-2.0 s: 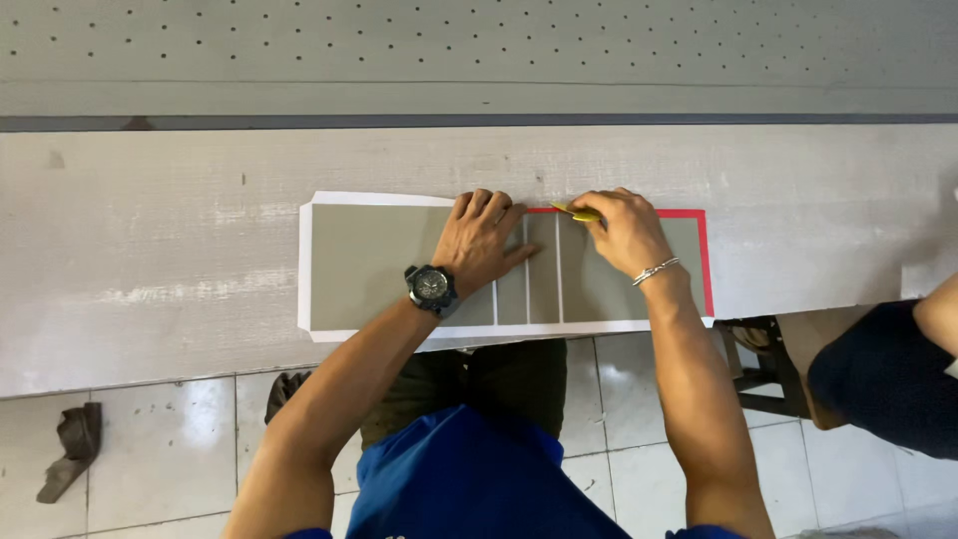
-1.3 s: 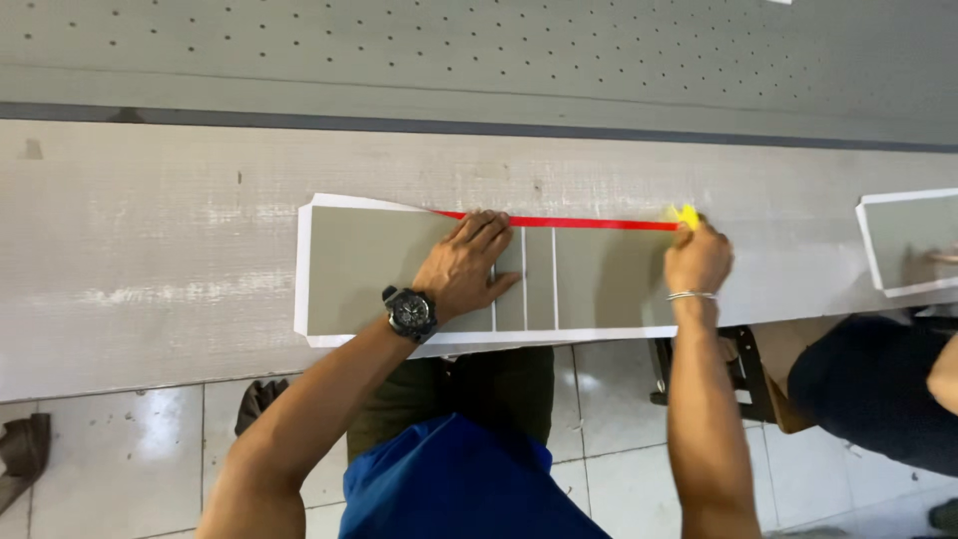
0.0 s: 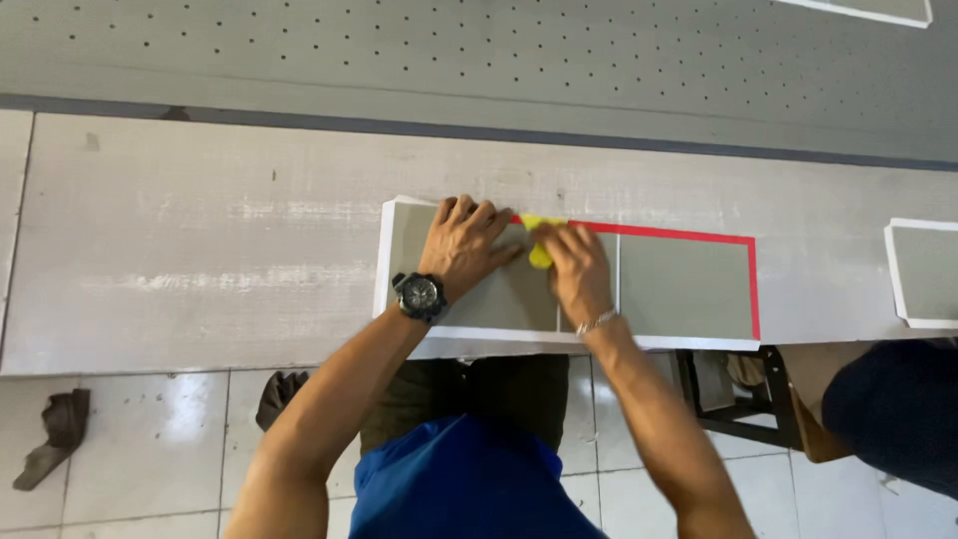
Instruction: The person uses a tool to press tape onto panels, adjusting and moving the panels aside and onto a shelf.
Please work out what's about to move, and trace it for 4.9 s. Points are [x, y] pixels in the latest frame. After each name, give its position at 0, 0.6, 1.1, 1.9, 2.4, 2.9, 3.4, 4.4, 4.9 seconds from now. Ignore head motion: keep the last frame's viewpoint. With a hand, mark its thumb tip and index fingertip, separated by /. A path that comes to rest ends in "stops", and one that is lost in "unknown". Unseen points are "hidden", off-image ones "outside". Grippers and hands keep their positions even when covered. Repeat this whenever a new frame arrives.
yellow plastic scraper: [540, 237] [655, 216] [520, 213] [468, 225] [594, 203] [774, 323] [764, 397] [705, 347] [508, 353]
grey board panel with red cover: [566, 281] [567, 277] [568, 282] [567, 279] [569, 279] [568, 279] [541, 282] [474, 310] [417, 300]
left hand: [522, 250]/[510, 215] [498, 273]/[494, 226] [438, 242]/[436, 193] [423, 260]/[421, 213] [422, 242]/[424, 222] [584, 289]/[572, 225] [551, 245]/[539, 220] [537, 347]/[557, 304] [484, 331]/[499, 289]
right hand: [552, 251]/[532, 235] [652, 231]/[658, 220] [518, 223]/[528, 234] [469, 236]/[469, 237] [586, 215]/[598, 217] [765, 324]/[769, 324] [757, 390]/[754, 391] [698, 343]/[705, 336] [496, 352]/[500, 341]

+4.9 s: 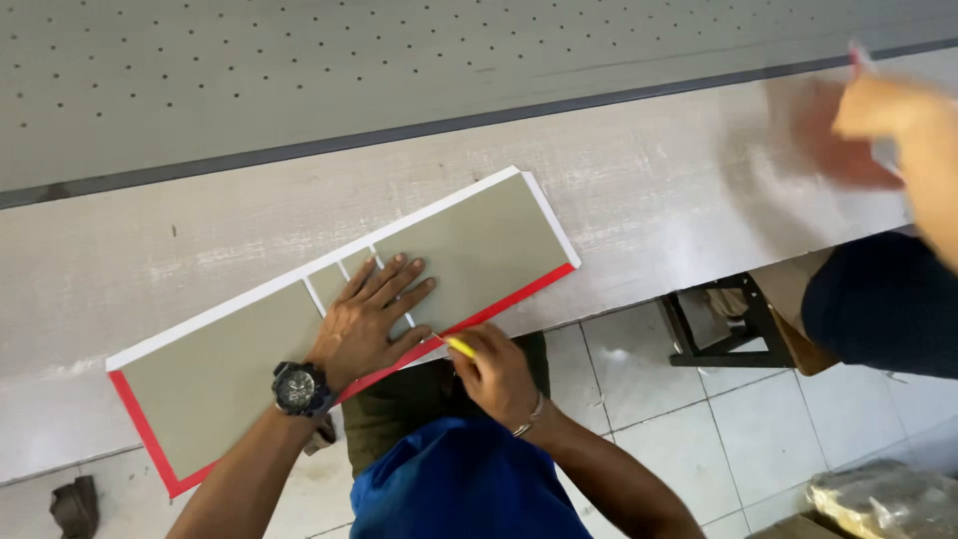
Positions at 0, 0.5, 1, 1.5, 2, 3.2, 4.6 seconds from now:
yellow plastic scraper: [461, 347] [620, 256] [605, 264] [614, 255] [521, 274] [655, 279] [538, 250]
grey board panel with red cover: [353, 317] [355, 314] [357, 307] [354, 306] [351, 310] [348, 300] [339, 294]
left hand: [430, 332]/[436, 286] [474, 260]/[472, 246] [544, 241]/[558, 200] [537, 235]/[547, 212] [527, 217]/[540, 216] [545, 238]/[560, 238] [500, 267]/[474, 243]
right hand: [448, 350]/[450, 338] [608, 258]/[612, 252] [598, 270]/[604, 262] [600, 255]/[608, 252] [528, 286]/[519, 267] [648, 284]/[648, 277] [548, 263]/[541, 248]

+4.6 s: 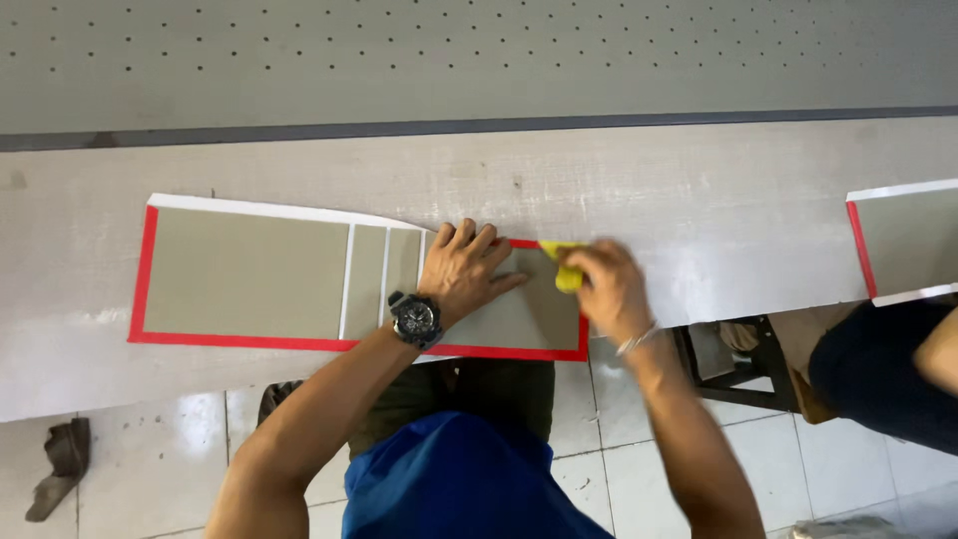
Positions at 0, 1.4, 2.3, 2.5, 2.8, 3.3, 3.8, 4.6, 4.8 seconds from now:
yellow plastic scraper: [564, 264] [613, 224] [669, 223] [521, 229] [594, 233] [611, 216] [514, 273] [503, 243] [526, 246]
grey board panel with red cover: [364, 283] [444, 281] [477, 283] [479, 286] [474, 287] [501, 294] [524, 300] stops
left hand: [527, 277]/[504, 250] [504, 273]/[495, 216] [513, 288]/[512, 251] [508, 277]/[515, 250] [495, 275]/[501, 249] [472, 269]/[451, 228] [500, 274]/[487, 245] [480, 293]/[474, 259] [462, 282]/[458, 243]
right hand: [572, 278]/[568, 263] [605, 226]/[606, 218] [667, 237]/[671, 232] [521, 242]/[519, 233] [595, 234]/[599, 234] [604, 216]/[608, 209] [531, 285]/[510, 273] [505, 262]/[500, 244] [526, 250]/[531, 253]

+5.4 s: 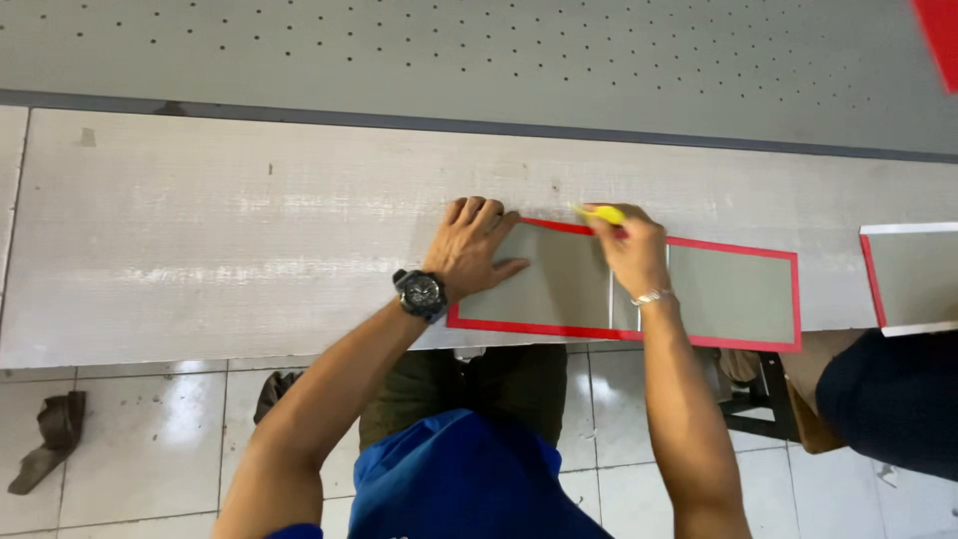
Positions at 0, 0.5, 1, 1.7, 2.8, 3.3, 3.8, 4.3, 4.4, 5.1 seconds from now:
yellow plastic scraper: [602, 214] [566, 269] [523, 263] [474, 218] [759, 329] [453, 312] [630, 303] [813, 272] [797, 260] [771, 182]
grey board panel with red cover: [621, 287] [633, 275] [568, 275] [607, 242] [679, 265] [652, 283] [640, 267] [609, 266] [598, 266] [483, 183]
left hand: [527, 266]/[516, 217] [511, 268]/[508, 225] [493, 255]/[490, 246] [476, 296]/[476, 261] [488, 258]/[480, 234] [498, 230]/[490, 189] [476, 258]/[461, 210] [473, 250]/[456, 206] [469, 245]/[453, 205] [324, 147]/[290, 119]
right hand: [584, 217]/[591, 213] [573, 272]/[562, 264] [538, 271]/[516, 259] [464, 226]/[473, 220] [748, 331]/[755, 328] [455, 316]/[453, 297] [619, 309]/[627, 304] [804, 267]/[805, 279] [788, 256]/[796, 267] [749, 182]/[755, 204]

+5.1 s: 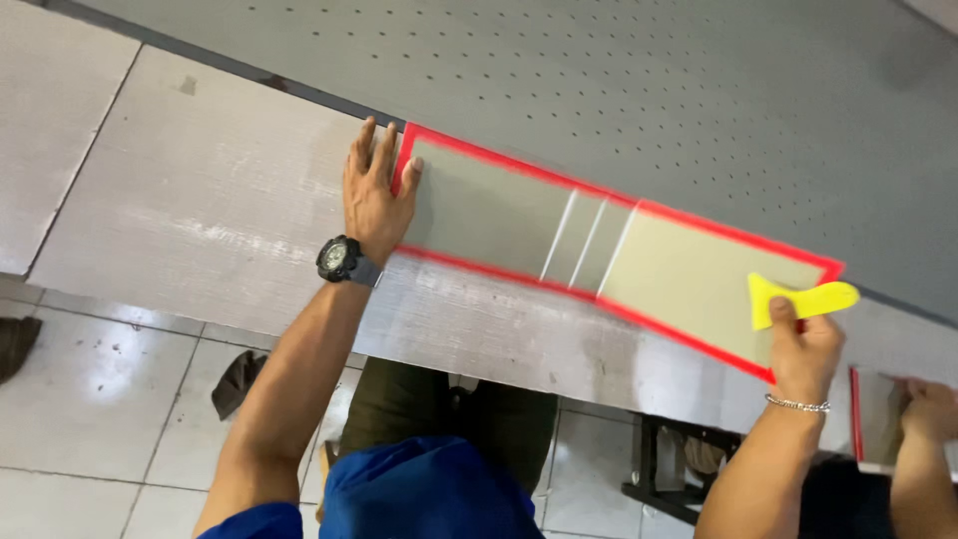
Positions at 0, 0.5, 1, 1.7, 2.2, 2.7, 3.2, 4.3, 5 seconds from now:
yellow plastic scraper: [798, 301] [661, 80] [579, 120] [595, 234] [596, 234] [602, 235] [684, 292] [626, 393] [629, 385]
grey board panel with red cover: [591, 243] outside outside outside stops
grey board panel with red cover: hidden outside outside outside outside [432, 41] [431, 267] [443, 297] [448, 280]
left hand: [418, 160]/[393, 126] [414, 155]/[387, 128] [412, 156]/[396, 135] [415, 169]/[401, 138] [417, 15]/outside [452, 111]/[435, 78] [447, 306]/[426, 269] [563, 326]/[584, 294] [566, 319]/[583, 291]
right hand: [779, 296]/[778, 317] [663, 59]/[685, 58] [589, 131]/[597, 124] [594, 239]/[602, 223] [599, 250]/[608, 218] [599, 237]/[612, 222] [670, 281]/[673, 275] [626, 383]/[626, 387] [628, 376]/[629, 380]

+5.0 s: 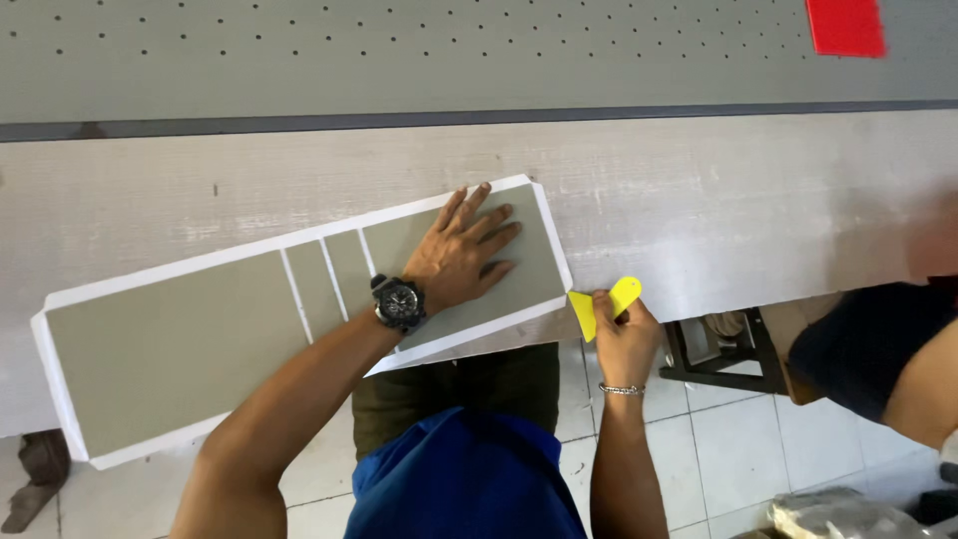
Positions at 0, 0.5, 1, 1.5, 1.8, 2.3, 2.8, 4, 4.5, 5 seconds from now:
yellow plastic scraper: [603, 305] [602, 276] [561, 209] [574, 255] [505, 285] [549, 205] [596, 319] [605, 194] [589, 202] [589, 262]
grey board panel with red cover: [311, 310] [322, 309] [307, 319] [305, 322] [315, 319] [324, 331] [337, 342] [303, 363] [371, 311] [374, 310]
left hand: [511, 266]/[518, 230] [511, 263]/[517, 228] [514, 262]/[521, 226] [528, 234]/[554, 222] [534, 222]/[543, 229] [529, 198]/[531, 196] [532, 224]/[542, 228] [496, 257]/[463, 217] [546, 249]/[521, 225] [520, 287]/[516, 233]
right hand: [599, 297]/[602, 300] [591, 275]/[600, 279] [540, 215]/[555, 230] [568, 267]/[576, 264] [516, 291]/[511, 275] [543, 207]/[541, 204] [589, 323]/[583, 318] [596, 204]/[606, 195] [576, 213]/[574, 205] [604, 275]/[590, 260]

